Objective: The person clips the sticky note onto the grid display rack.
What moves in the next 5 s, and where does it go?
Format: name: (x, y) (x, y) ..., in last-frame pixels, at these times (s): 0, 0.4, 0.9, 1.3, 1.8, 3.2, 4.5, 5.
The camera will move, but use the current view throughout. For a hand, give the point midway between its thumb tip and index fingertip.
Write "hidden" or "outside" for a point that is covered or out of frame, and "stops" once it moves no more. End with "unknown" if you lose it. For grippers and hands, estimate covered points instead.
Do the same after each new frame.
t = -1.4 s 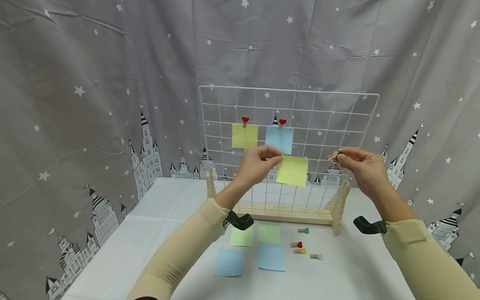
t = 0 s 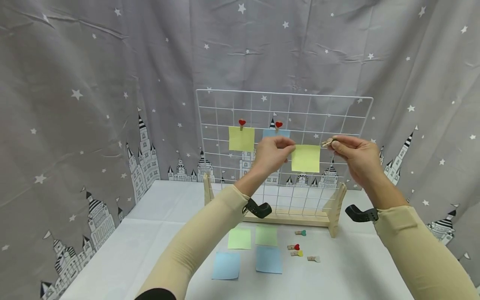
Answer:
yellow sticky note: (306, 158) (308, 154) (311, 149) (312, 148) stops
wooden clip with dark green heart: (329, 142) (327, 138) (324, 134) (321, 132) (319, 131) stops
left hand: (286, 147) (288, 143) (291, 138) (292, 136) (293, 134) (293, 132) (287, 140) (279, 153)
right hand: (321, 140) (320, 136) (318, 132) (316, 129) (314, 128) (310, 127) (311, 140) (311, 149)

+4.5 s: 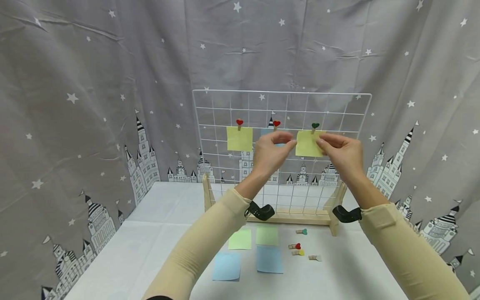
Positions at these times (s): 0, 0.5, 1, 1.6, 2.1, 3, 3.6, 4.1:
left hand: (285, 139) (277, 153) (264, 162) (251, 172) (242, 177) (230, 190) (225, 203) (221, 210)
right hand: (309, 138) (309, 147) (310, 154) (309, 165) (307, 171) (305, 186) (306, 200) (304, 213)

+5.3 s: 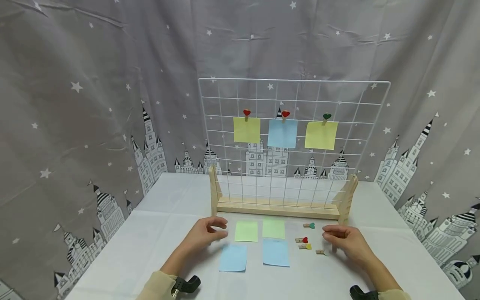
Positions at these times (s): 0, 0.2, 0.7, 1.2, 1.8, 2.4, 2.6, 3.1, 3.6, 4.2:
blue sticky note: (233, 257) (233, 257) (233, 257) (233, 257) (233, 258) (232, 259) (233, 257) (232, 255) (228, 240) (231, 221)
wooden clip with pale gray heart: (322, 252) (322, 252) (322, 252) (322, 252) (322, 252) (324, 251) (324, 245) (324, 242) (324, 236) (318, 222)
left hand: (219, 228) (219, 230) (220, 237) (221, 243) (218, 248) (218, 244) (218, 243) (218, 238) (216, 223) (214, 207)
right hand: (314, 232) (314, 235) (313, 242) (313, 247) (315, 252) (316, 250) (316, 246) (315, 240) (314, 232) (308, 216)

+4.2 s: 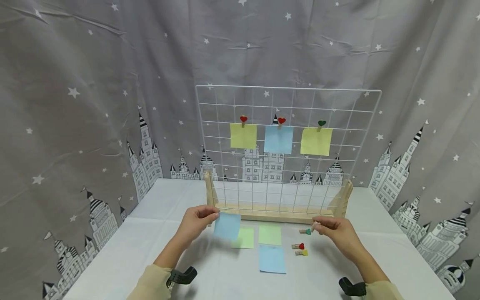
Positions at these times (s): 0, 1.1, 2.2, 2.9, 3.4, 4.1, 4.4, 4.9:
blue sticky note: (227, 227) (226, 198) (228, 185) (229, 182) (229, 181) stops
wooden clip with pale gray heart: (314, 227) (290, 200) (262, 181) (249, 175) (242, 171) (236, 168) stops
left hand: (210, 213) (207, 188) (210, 176) (211, 173) (210, 171) stops
right hand: (304, 221) (281, 197) (255, 179) (243, 170) (236, 167) (228, 164) stops

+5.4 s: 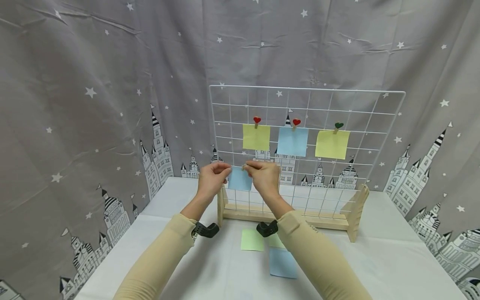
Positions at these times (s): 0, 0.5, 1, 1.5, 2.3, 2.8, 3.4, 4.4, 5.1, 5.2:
left hand: (222, 168) (222, 169) (223, 169) (222, 169) (221, 169) (222, 171) (224, 176) (231, 186) (239, 195) (239, 196)
right hand: (236, 164) (234, 165) (233, 164) (234, 162) (236, 166) (238, 170) (244, 175) (260, 186) (273, 197) (274, 197)

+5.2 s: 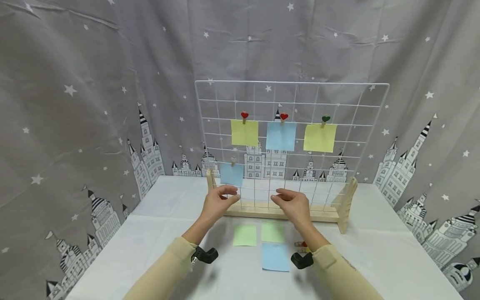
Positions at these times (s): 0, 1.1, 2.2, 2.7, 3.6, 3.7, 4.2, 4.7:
left hand: (230, 193) (232, 207) (232, 217) (232, 224) (228, 227) (227, 225) (227, 222) (225, 217)
right hand: (265, 193) (289, 207) (301, 221) (302, 226) (301, 230) (301, 230) (301, 224) (299, 220)

